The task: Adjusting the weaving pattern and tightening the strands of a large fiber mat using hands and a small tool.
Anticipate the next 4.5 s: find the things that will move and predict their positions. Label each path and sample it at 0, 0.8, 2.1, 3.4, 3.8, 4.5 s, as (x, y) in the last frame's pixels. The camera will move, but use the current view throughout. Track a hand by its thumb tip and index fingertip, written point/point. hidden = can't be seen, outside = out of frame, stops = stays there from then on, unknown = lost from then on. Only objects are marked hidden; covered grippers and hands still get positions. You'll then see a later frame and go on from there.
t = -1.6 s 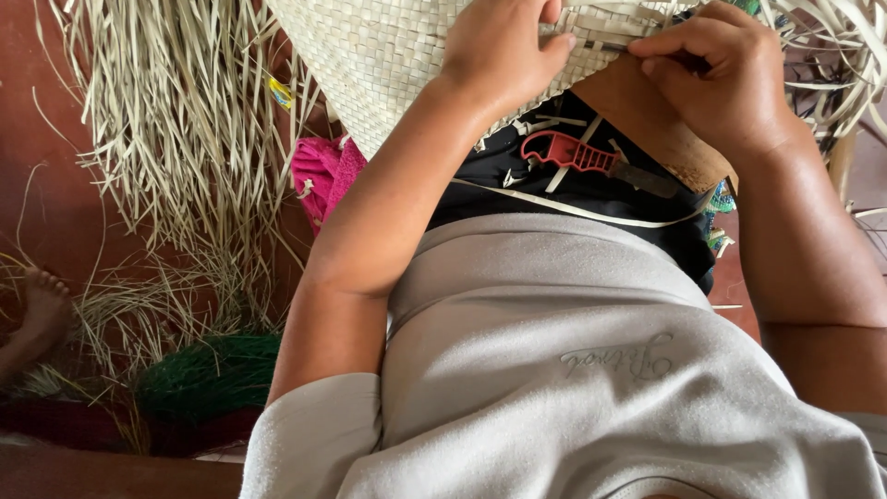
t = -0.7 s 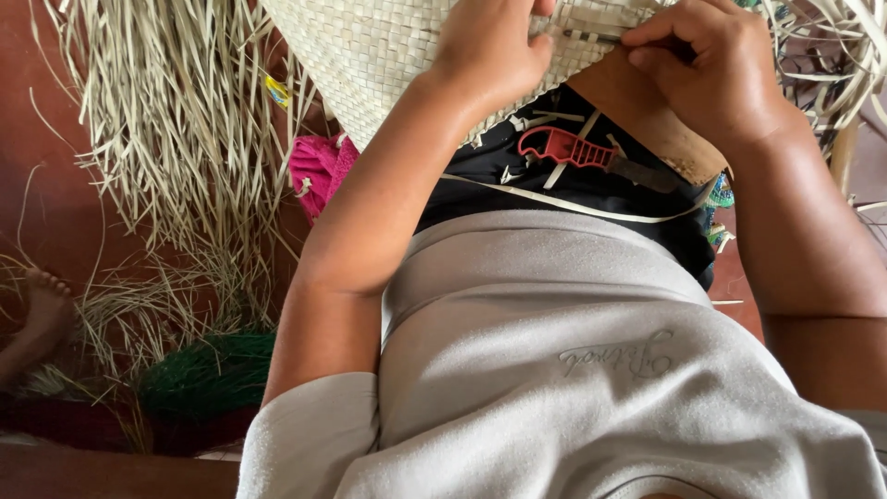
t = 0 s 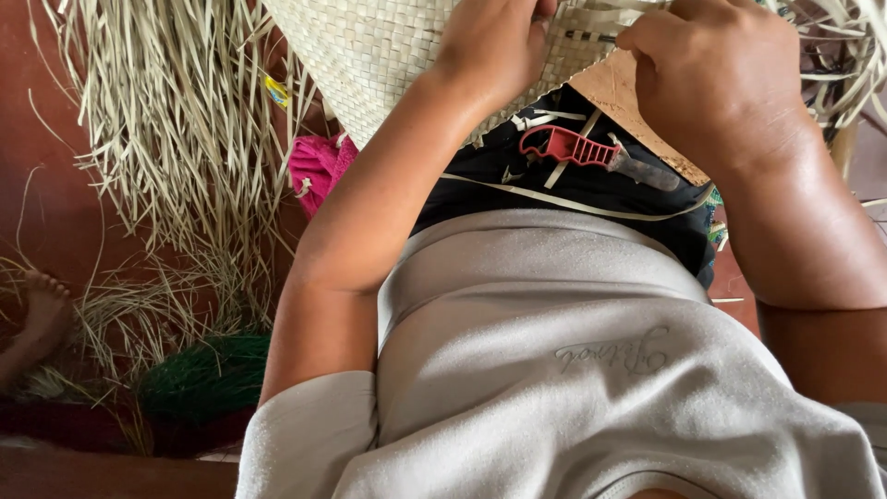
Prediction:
thin red-handled hook tool: (601, 37) (612, 36) (623, 28) (687, 16) stops
single pale fiber strip: hidden hidden hidden hidden (824, 221) (796, 261)
left hand: (534, 23)/(546, 17) (540, 27)/(544, 29) (560, 182)/(531, 177) (634, 142)/(630, 136) (631, 152)/(623, 148) (623, 171)/(620, 167)
right hand: (654, 44)/(632, 36) (638, 47)/(634, 31) (656, 43)/(657, 25) (758, 117)/(763, 107) (687, 148)/(694, 145) (728, 138)/(735, 132)

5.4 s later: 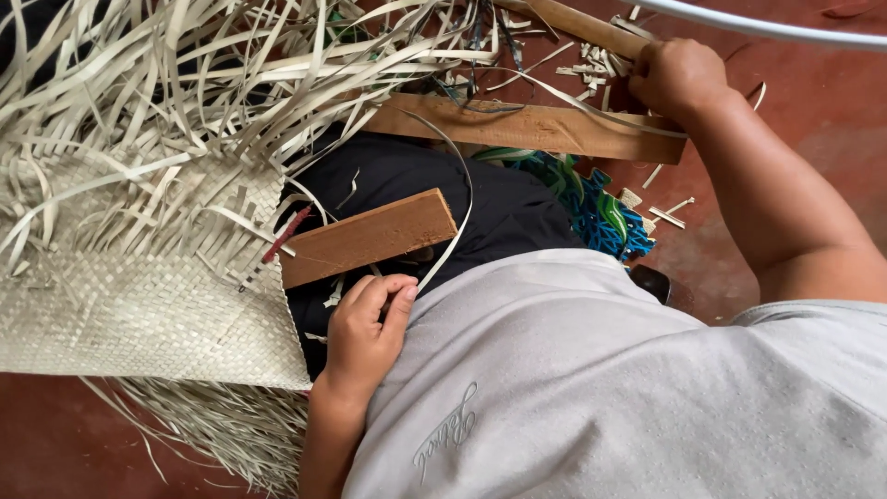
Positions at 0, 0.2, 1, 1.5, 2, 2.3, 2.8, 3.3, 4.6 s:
thin red-handled hook tool: (280, 243) (280, 243) (280, 243) (280, 243) (280, 243) (280, 243) (280, 243) (280, 243) (301, 240)
single pale fiber strip: (651, 129) (629, 102) (478, 254) (358, 376) (290, 358) (292, 351) (315, 342) (325, 322) (255, 351)
left hand: (410, 291)/(410, 282) (408, 293)/(406, 279) (383, 354)/(376, 355) (343, 452)/(342, 451) (289, 413)/(287, 419) (293, 401)/(290, 407) (274, 373)/(250, 335) (316, 344)/(299, 340) (274, 275)/(269, 277)
right hand: (637, 77)/(647, 78) (628, 79)/(632, 65) (390, 329)/(379, 329) (390, 286)/(379, 290) (331, 304)/(307, 294) (341, 299)/(301, 295) (345, 334)/(330, 341) (353, 307)/(344, 300) (336, 210)/(313, 206)

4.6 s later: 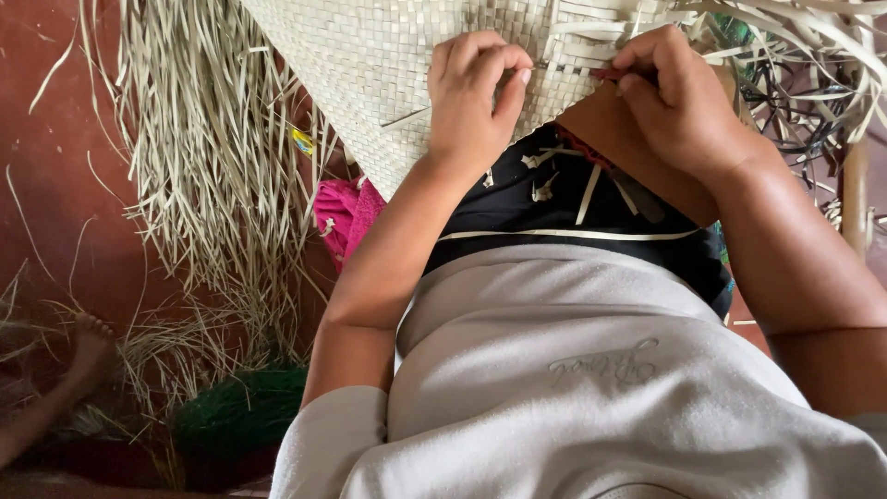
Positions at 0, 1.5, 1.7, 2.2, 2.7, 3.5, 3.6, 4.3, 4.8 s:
thin red-handled hook tool: (601, 73) (599, 73) (603, 76) (622, 77) (655, 88) (707, 111) (719, 113) (751, 118) (582, 146)
single pale fiber strip: (413, 115) (527, 66) (514, 72) (547, 69) (559, 74) (574, 91) (574, 92) (567, 84) (567, 84)
left hand: (526, 74)/(527, 70) (526, 63)/(527, 55) (530, 81)/(529, 69) (544, 60)/(521, 69) (537, 67)/(521, 75) (525, 69)/(515, 76) (536, 71)/(512, 75) (540, 57)/(524, 65) (537, 56)/(524, 63)
right hand: (633, 84)/(629, 60) (654, 83)/(611, 72) (649, 84)/(612, 73) (663, 91)/(639, 76) (690, 98)/(669, 87) (739, 127)/(719, 114) (747, 129)/(729, 118) (764, 121)/(764, 102) (584, 117)/(582, 74)

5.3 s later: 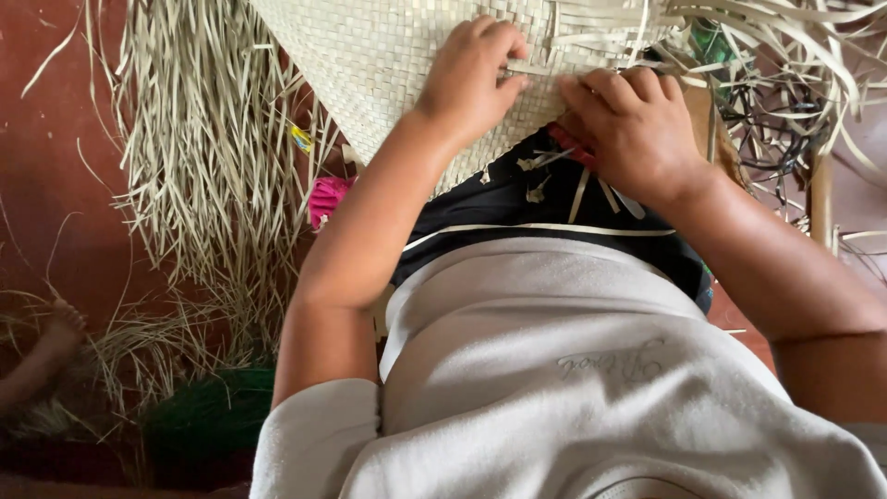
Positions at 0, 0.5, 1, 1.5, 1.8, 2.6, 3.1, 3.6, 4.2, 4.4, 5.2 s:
knife with red plastic handle: (577, 150) (577, 150) (577, 150) (577, 150) (577, 150) (580, 144) (590, 154) (608, 156) (644, 54) (631, 62) (610, 72)
thin red-handled hook tool: (565, 152) (600, 161) (642, 173) (624, 179) (628, 200) hidden hidden hidden (611, 205) stops
single pale fiber strip: (534, 71) (586, 72) (586, 72) (586, 72) (586, 72) (586, 72) (586, 72) (586, 72) hidden hidden hidden
left hand: (520, 77)/(519, 58) (543, 60)/(510, 55) (521, 61)/(507, 69) (526, 62)/(512, 60) (544, 62)/(513, 57) (584, 170)/(598, 158) (592, 178)/(600, 175) (559, 175)/(556, 141) (511, 67)/(511, 46) (516, 62)/(506, 62) (509, 65)/(509, 67)
right hand: (562, 125)/(565, 76) (618, 126)/(597, 83) (641, 126)/(624, 102) (640, 168)/(631, 148) (658, 191)/(643, 177) (645, 237)/(610, 223) (675, 257)/(635, 238) (604, 237)/(596, 216) (615, 57)/(663, 34) (606, 68)/(656, 41) (588, 77)/(638, 57)

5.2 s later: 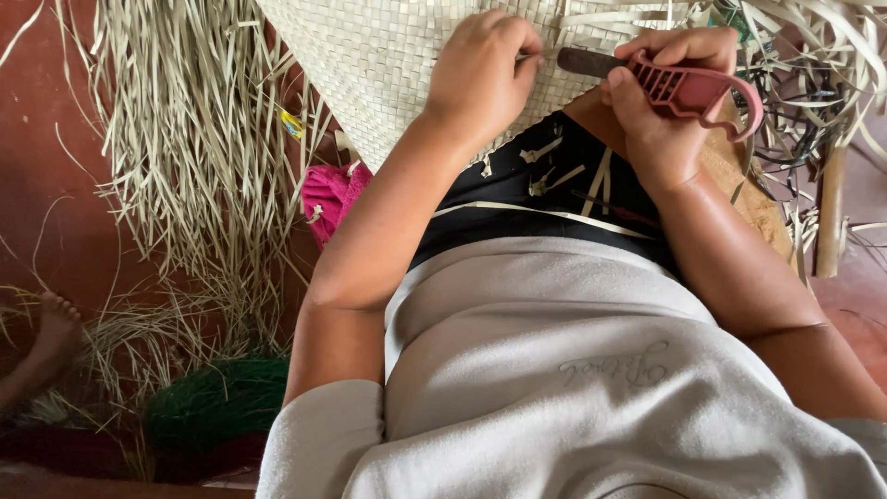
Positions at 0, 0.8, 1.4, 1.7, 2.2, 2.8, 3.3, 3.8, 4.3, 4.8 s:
knife with red plastic handle: (658, 83) (657, 81) (661, 75) (664, 71) (725, 110) (667, 67) (505, 11) (518, 20) (487, 38) (505, 39)
left hand: (530, 55)/(530, 58) (551, 67)/(545, 73) (539, 53)/(537, 51) (557, 67)/(567, 55) (565, 148)/(568, 142) (610, 97)/(627, 0) (568, 46)/outside (581, 41)/(571, 8) (560, 60)/(527, 22) (570, 61)/(541, 21)
right hand: (616, 73)/(673, 55) (618, 69)/(667, 52) (621, 64)/(673, 50) (625, 61)/(675, 41) (687, 103)/(738, 82) (569, 108)/(629, 42) (632, 81)/(649, 59) (617, 86)/(631, 85) (615, 95)/(627, 95) (618, 94)/(629, 95)

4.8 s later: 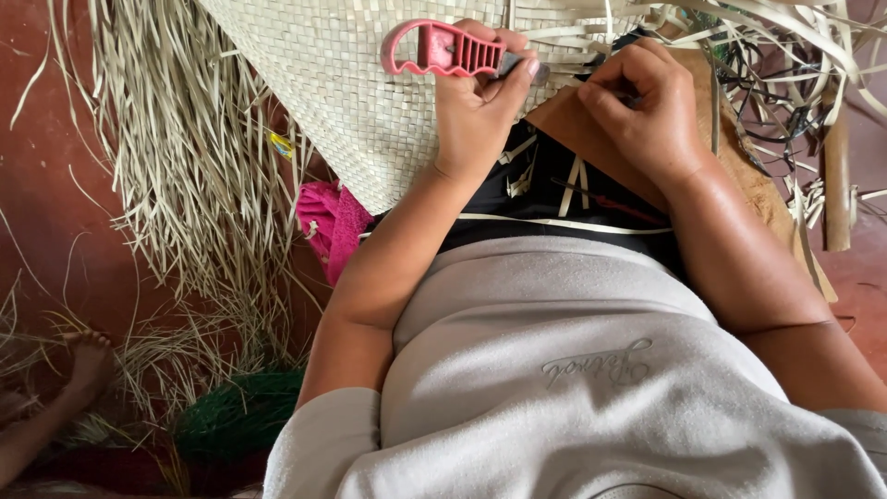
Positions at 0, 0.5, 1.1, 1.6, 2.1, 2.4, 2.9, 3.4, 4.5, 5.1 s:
knife with red plastic handle: (466, 53) (488, 71) (487, 70) (494, 78) (589, 209) (604, 179) (665, 81) (614, 45) (636, 126) (617, 93)
left hand: (533, 66)/(498, 33) (544, 71)/(527, 46) (542, 64)/(526, 43) (540, 109)/(541, 117) (548, 166)/(576, 145) (513, 130)/(525, 111) (538, 65)/(561, 59) (539, 79)/(552, 57) (537, 79)/(550, 45) (558, 105)/(557, 7)
right hand: (589, 92)/(600, 93) (587, 89)/(593, 79) (557, 134)/(557, 132) (582, 181)/(579, 166) (669, 230)/(601, 202) (630, 224)/(659, 208) (647, 121)/(668, 96) (613, 80)/(635, 45) (631, 165)/(631, 139) (640, 131)/(624, 74)

